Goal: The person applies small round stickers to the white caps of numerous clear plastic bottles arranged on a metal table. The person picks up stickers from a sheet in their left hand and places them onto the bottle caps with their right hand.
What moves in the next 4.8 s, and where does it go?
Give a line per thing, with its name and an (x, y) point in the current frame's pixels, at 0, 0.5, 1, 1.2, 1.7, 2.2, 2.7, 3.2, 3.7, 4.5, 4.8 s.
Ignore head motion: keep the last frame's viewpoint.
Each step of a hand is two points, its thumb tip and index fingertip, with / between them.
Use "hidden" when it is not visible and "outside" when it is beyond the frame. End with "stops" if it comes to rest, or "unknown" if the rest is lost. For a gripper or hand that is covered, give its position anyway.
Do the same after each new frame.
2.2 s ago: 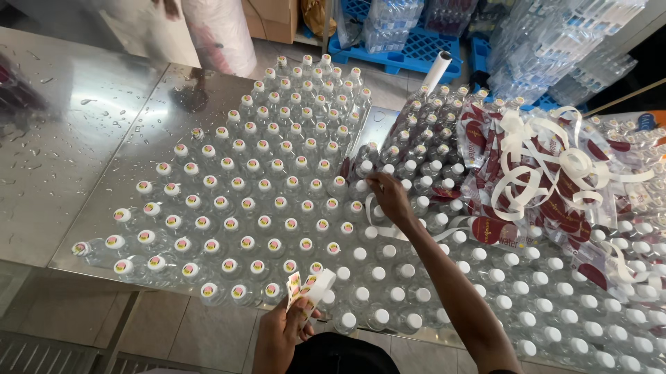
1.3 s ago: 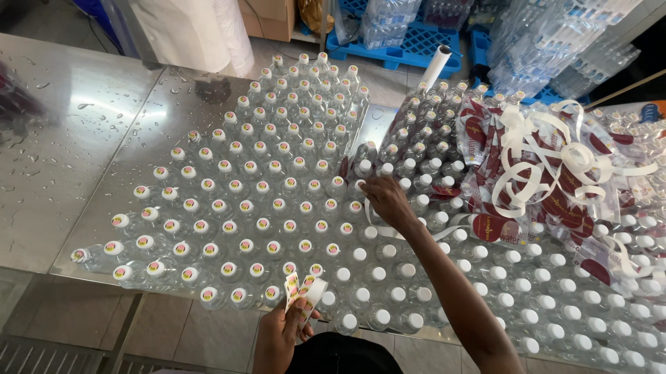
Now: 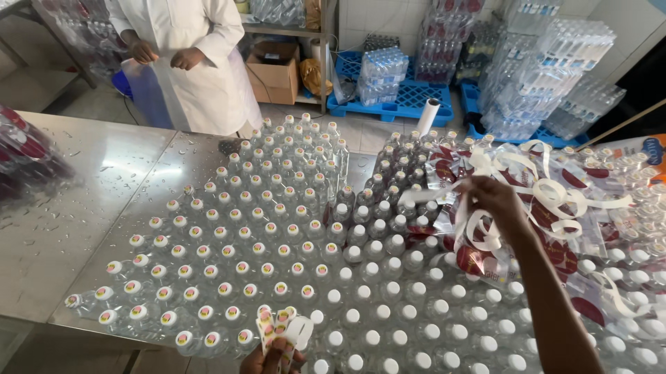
bunch of sticker strips: (281, 327) (276, 340) (280, 328) (284, 316) (255, 329) (255, 332) (276, 340) (299, 345) (270, 351) (243, 353) (249, 351)
empty white backing strip: (432, 193) (607, 201) (598, 207) stops
small round sticker: hidden hidden hidden hidden hidden hidden hidden (285, 347) (366, 235) (340, 206) (339, 207)
left hand: (282, 340)/(286, 329) (279, 348)/(299, 365) (281, 334)/(294, 339) (287, 326)/(302, 329) (261, 338)/(282, 340) (257, 345)/(272, 348) (275, 354)/(287, 351) (296, 357)/(304, 357) (263, 362)/(276, 361) (241, 362)/outside (245, 360)/outside
right hand: (465, 187)/(459, 188) (569, 169)/(577, 169) (497, 219)/(499, 213) (344, 328)/(340, 310) (269, 343)/(270, 333) (255, 356)/(258, 345) (274, 352)/(277, 351) (295, 355)/(301, 357) (370, 232)/(368, 234) (346, 204)/(344, 202) (346, 206)/(344, 205)

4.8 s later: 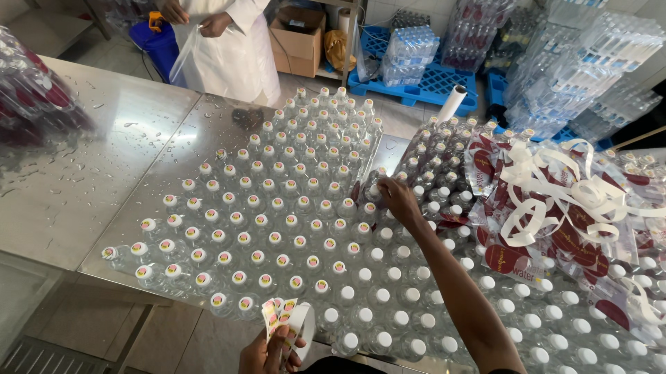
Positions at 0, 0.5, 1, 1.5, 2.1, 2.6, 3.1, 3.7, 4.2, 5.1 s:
bunch of sticker strips: (285, 318) (285, 316) (289, 315) (291, 296) (325, 283) (329, 292) (339, 297) (335, 302) (327, 304) (329, 305)
small round sticker: hidden hidden hidden hidden hidden hidden (350, 294) (404, 190) (402, 189) (396, 194)
left hand: (282, 325)/(293, 342) (286, 323)/(298, 335) (290, 322)/(302, 334) (292, 302)/(308, 311) (329, 296)/(342, 296) (329, 302)/(342, 296) (337, 310)/(341, 324) (328, 311)/(342, 307) (319, 315)/(331, 321) (321, 315)/(333, 311)
right hand: (381, 187)/(378, 185) (382, 198)/(375, 189) (378, 203)/(375, 187) (318, 317)/(317, 302) (343, 295)/(342, 291) (337, 302)/(340, 307) (346, 308)/(351, 309) (404, 191)/(403, 189) (403, 189)/(402, 187) (404, 205)/(396, 193)

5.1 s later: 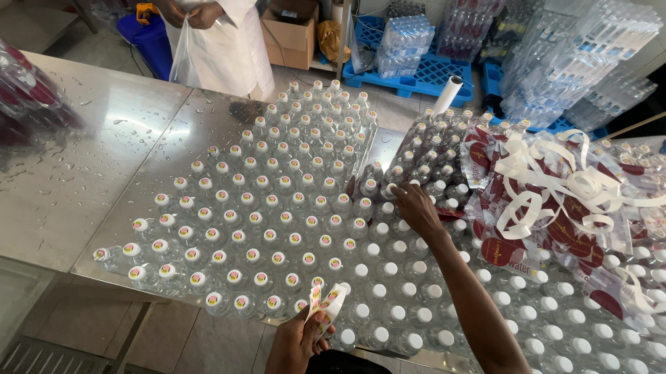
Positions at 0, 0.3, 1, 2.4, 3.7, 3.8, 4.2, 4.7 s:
bunch of sticker strips: (326, 302) (322, 304) (312, 281) (340, 307) (322, 305) (322, 304) (318, 303) (302, 288)
small round sticker: hidden hidden hidden (367, 274) (416, 184) stops
left hand: (318, 313)/(330, 308) (316, 314)/(328, 313) (317, 293)/(332, 303) (331, 315)/(345, 311) (317, 312)/(326, 321) (318, 311)/(327, 315) (315, 310)/(324, 308) (305, 296)/(319, 300)
right hand: (400, 199)/(392, 187) (393, 196)/(392, 185) (330, 307)/(331, 295) (367, 276)/(366, 279) (416, 186)/(414, 183) (415, 188)/(413, 188) (416, 191)/(415, 180) (334, 305)/(334, 291)

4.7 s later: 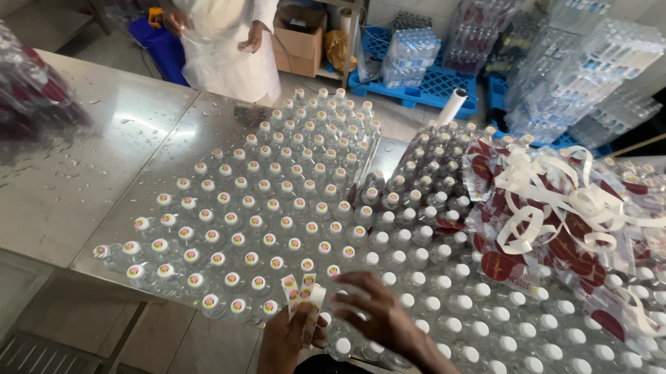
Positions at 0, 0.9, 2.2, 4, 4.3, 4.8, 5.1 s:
bunch of sticker strips: (302, 295) (316, 297) (340, 312) (302, 336) (288, 331) (254, 331) (249, 337)
small round sticker: hidden hidden (364, 313) (418, 214) stops
left hand: (304, 303)/(318, 307) (317, 311)/(334, 303) (331, 319)/(343, 304) (298, 351)/(303, 353) (282, 346)/(293, 351) (254, 348)/(266, 354) (243, 348)/(259, 359)
right hand: (333, 313)/(334, 299) (328, 311)/(327, 305) (368, 302)/(360, 307) (411, 216)/(411, 215) (407, 225)/(409, 214) (408, 225)/(411, 210) (406, 226)/(408, 206)

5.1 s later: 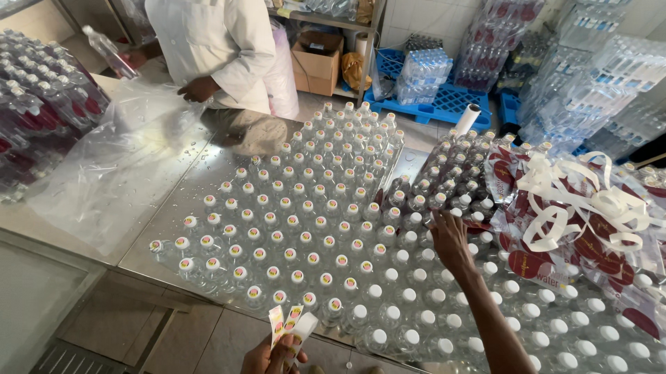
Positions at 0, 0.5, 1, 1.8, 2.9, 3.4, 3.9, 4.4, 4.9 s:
bunch of sticker strips: (290, 324) (330, 313) (386, 327) (411, 341) (405, 345) (378, 337) (359, 343) (362, 340) (361, 333)
small round sticker: hidden hidden hidden hidden (417, 337) (421, 246) (420, 211) (418, 215) (416, 218)
left hand: (287, 333)/(299, 346) (334, 327)/(342, 341) (390, 340)/(396, 331) (404, 358)/(415, 354) (406, 360)/(420, 352) (374, 348)/(384, 349) (354, 352)/(364, 350) (359, 349)/(366, 344) (359, 342)/(369, 338)
right hand: (431, 227)/(433, 208) (355, 363)/(350, 338) (414, 338)/(413, 333) (441, 349)/(436, 339) (419, 344)/(414, 347) (422, 246)/(418, 244) (421, 211)/(418, 209) (419, 217)/(415, 211) (423, 235)/(416, 217)

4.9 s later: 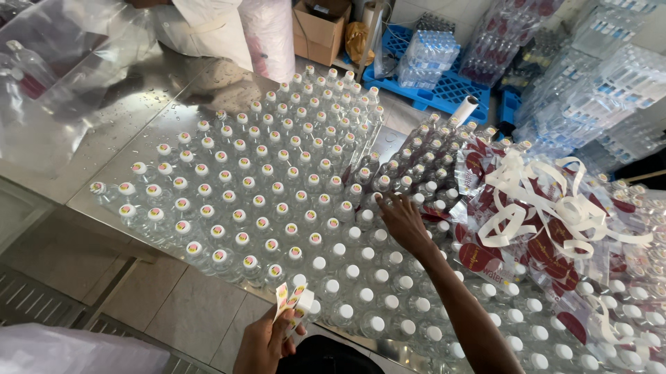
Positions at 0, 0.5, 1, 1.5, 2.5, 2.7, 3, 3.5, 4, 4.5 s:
bunch of sticker strips: (292, 302) (294, 282) (323, 300) (323, 304) (304, 303) (305, 304) (303, 300) (298, 282) (326, 288) (330, 289)
small round sticker: hidden hidden (334, 297) (347, 293) (396, 213) stops
left hand: (287, 310)/(301, 308) (303, 295)/(317, 296) (321, 310)/(332, 308) (320, 313)/(330, 322) (300, 308)/(310, 308) (302, 306)/(310, 306) (302, 305)/(311, 305) (303, 289)/(314, 301) (327, 299)/(339, 299) (329, 300)/(341, 302)
right hand: (381, 215)/(378, 197) (317, 304)/(315, 291) (336, 304)/(332, 301) (347, 290)/(343, 291) (395, 215)/(392, 211) (393, 218)/(390, 216) (394, 232)/(390, 216) (372, 262)/(370, 249) (340, 299)/(344, 291) (348, 305)/(347, 294)

